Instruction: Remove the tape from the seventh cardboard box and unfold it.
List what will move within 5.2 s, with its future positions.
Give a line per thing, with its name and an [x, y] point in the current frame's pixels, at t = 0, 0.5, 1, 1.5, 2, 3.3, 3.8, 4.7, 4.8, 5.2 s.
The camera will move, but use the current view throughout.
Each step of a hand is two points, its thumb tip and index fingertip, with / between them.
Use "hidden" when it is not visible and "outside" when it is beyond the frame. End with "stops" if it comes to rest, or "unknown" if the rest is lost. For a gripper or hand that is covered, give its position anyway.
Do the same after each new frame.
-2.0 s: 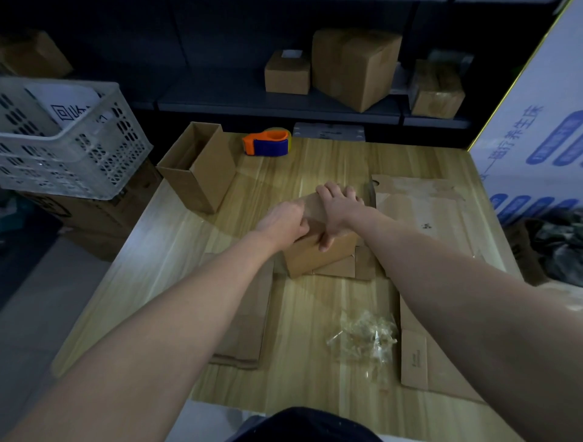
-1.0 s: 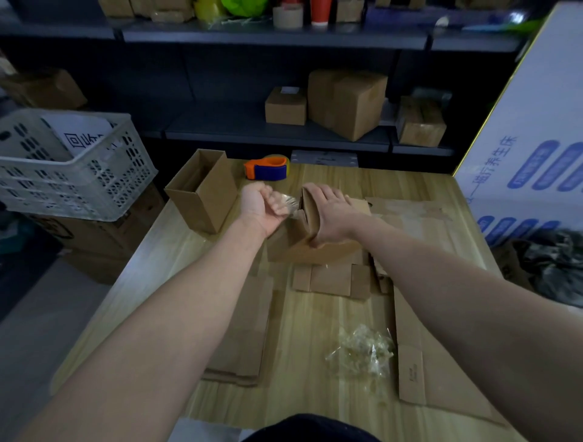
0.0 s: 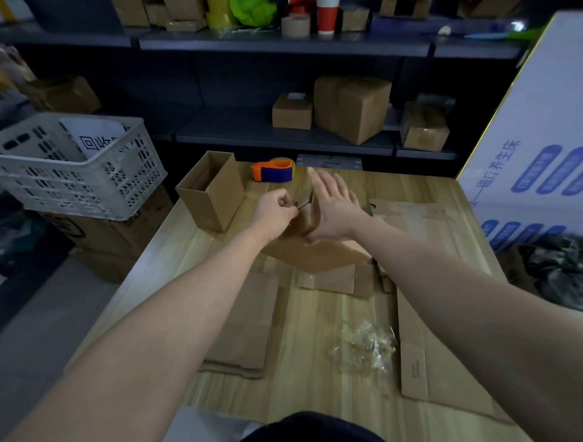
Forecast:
brown cardboard box: [314, 239] [312, 235] [314, 230] [322, 225] [384, 234] [368, 239] [363, 236] [301, 262] [288, 263] [267, 270]
strip of clear tape: [299, 208] [298, 215] [289, 221] [289, 206] hidden [368, 352] [363, 348] hidden hidden hidden
left hand: [296, 209]/[294, 211] [284, 200]/[284, 198] [287, 218]/[278, 220] [273, 198]/[277, 197] [254, 214]/[247, 216] [370, 333]/[356, 324] [369, 343]/[373, 325] [282, 220]/[272, 241] [265, 223]/[259, 243] [236, 249]/[233, 250]
right hand: [305, 244]/[309, 168] [305, 249]/[310, 186] [326, 255]/[325, 197] [330, 245]/[335, 181] [392, 253]/[406, 189] [378, 261]/[407, 195] [373, 258]/[401, 193] [319, 282]/[294, 216] [305, 284]/[279, 219] [274, 235]/[282, 218]

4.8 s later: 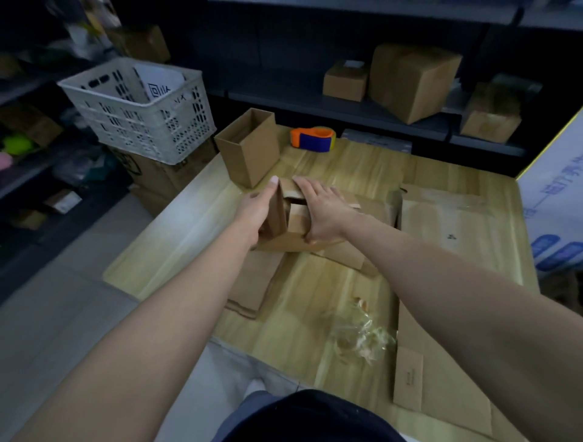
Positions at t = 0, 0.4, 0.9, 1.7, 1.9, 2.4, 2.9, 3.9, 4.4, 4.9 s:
brown cardboard box: [293, 219] [265, 220] [272, 214] [260, 205] [259, 203] [257, 205] [256, 202] [238, 193] [261, 203] [342, 187]
left hand: [276, 175]/[271, 196] [248, 196]/[245, 196] [259, 202]/[245, 193] [251, 202]/[228, 191] [253, 201]/[224, 188] [248, 203]/[219, 193] [232, 182]/[231, 193] [239, 173]/[228, 176] [234, 184]/[231, 184] [315, 188]/[304, 184]
right hand: [305, 242]/[292, 175] [286, 191]/[300, 178] [309, 194]/[316, 191] [284, 167]/[308, 180] [282, 163]/[311, 180] [275, 168]/[304, 183] [283, 193]/[301, 179] [265, 195]/[248, 191] [293, 201]/[311, 200] [385, 197]/[388, 196]

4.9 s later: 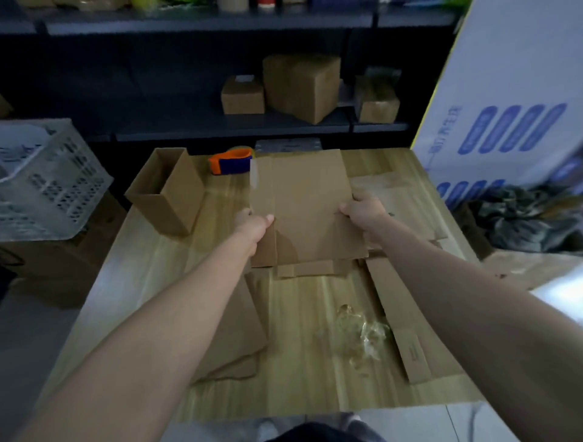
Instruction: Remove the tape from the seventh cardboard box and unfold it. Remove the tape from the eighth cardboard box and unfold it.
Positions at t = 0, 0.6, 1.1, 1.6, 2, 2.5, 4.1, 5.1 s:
brown cardboard box: [306, 210] [441, 273] [451, 317] [461, 316] [444, 332] stops
brown cardboard box: [168, 190] [168, 190] [168, 190] [168, 190] [168, 190] [175, 187] [267, 257] [270, 272]
left hand: [272, 215]/[257, 213] [389, 281]/[375, 285] [406, 310]/[382, 304] [401, 296]/[388, 293] [293, 237]/[295, 240] [136, 217]/[141, 210] [250, 253]/[229, 241] [235, 273]/[231, 277]
right hand: [342, 203]/[342, 200] [450, 257]/[466, 259] [456, 302]/[471, 308] [459, 266]/[453, 261] [315, 220]/[314, 210] [160, 200]/[159, 180] [295, 213]/[291, 223] [272, 288]/[242, 235]

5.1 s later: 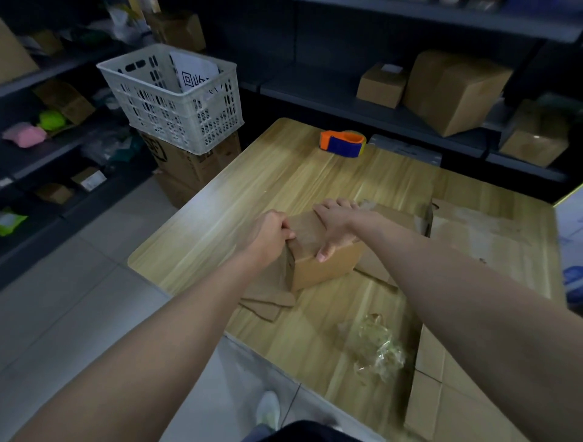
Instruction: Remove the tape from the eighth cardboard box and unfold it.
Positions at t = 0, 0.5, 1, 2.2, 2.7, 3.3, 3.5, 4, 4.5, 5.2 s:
brown cardboard box: [322, 250] [324, 253] [324, 252] [324, 251] [320, 251] [317, 219] [309, 227] [305, 239] stops
strip of clear tape: [292, 231] [296, 233] [300, 236] [290, 230] [290, 227] [304, 210] [298, 207] [278, 208] [299, 223] [292, 211]
left hand: [292, 229]/[288, 231] [291, 228]/[292, 229] [292, 231]/[295, 234] [286, 225]/[284, 227] [287, 217]/[284, 218] [304, 202]/[287, 208] [289, 195]/[285, 199] [267, 192]/[262, 188] [292, 215]/[296, 205] [281, 198]/[286, 200]
right hand: [317, 258]/[314, 204] [320, 263]/[317, 207] [322, 267]/[319, 209] [322, 262]/[321, 207] [303, 269]/[290, 199] [321, 237]/[333, 167] [313, 241]/[333, 171] [326, 257]/[340, 206] [330, 256]/[324, 196] [309, 247]/[313, 190]

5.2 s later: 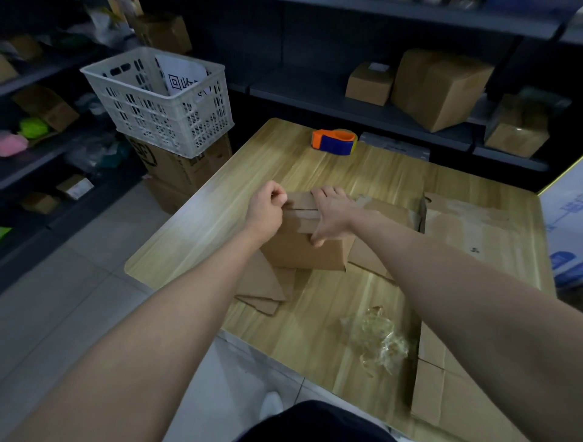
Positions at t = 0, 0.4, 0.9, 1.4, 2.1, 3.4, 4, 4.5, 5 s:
brown cardboard box: [306, 232] [302, 246] [299, 255] [293, 250] [308, 249] [399, 209] [430, 250] [406, 256] [388, 262]
strip of clear tape: [291, 210] [292, 217] [315, 233] [290, 223] [280, 222] [305, 211] [378, 340] [382, 344] [374, 334]
left hand: [280, 196]/[285, 199] [288, 204]/[289, 203] [320, 237]/[310, 236] [282, 218]/[273, 212] [279, 216]/[268, 212] [297, 207]/[299, 199] [385, 324]/[382, 319] [379, 342]/[369, 328] [362, 329]/[367, 322]
right hand: [310, 244]/[310, 188] [316, 251]/[308, 198] [314, 265]/[313, 207] [306, 255]/[301, 202] [323, 265]/[321, 204] [398, 228]/[431, 167] [440, 270]/[461, 202] [416, 275]/[432, 206] [399, 280]/[412, 210]

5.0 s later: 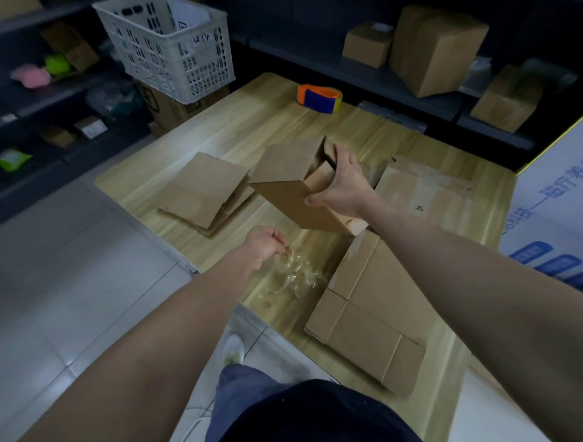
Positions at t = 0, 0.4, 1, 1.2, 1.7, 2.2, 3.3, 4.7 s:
strip of clear tape: [289, 258] [295, 264] [296, 257] [295, 258] [287, 263] [285, 266] [281, 237] [303, 251]
left hand: [280, 254]/[283, 245] [289, 263]/[278, 225] [292, 249]/[285, 242] [290, 252]/[285, 248] [287, 248]/[281, 245] [278, 248]/[276, 216] [275, 214]/[262, 195] [290, 255]/[272, 212]
right hand: [305, 200]/[333, 139] [307, 206]/[339, 147] [299, 204]/[335, 150] [302, 205]/[339, 151] [298, 200]/[337, 148] [292, 195]/[330, 143] [297, 182]/[342, 129] [306, 198]/[350, 147]

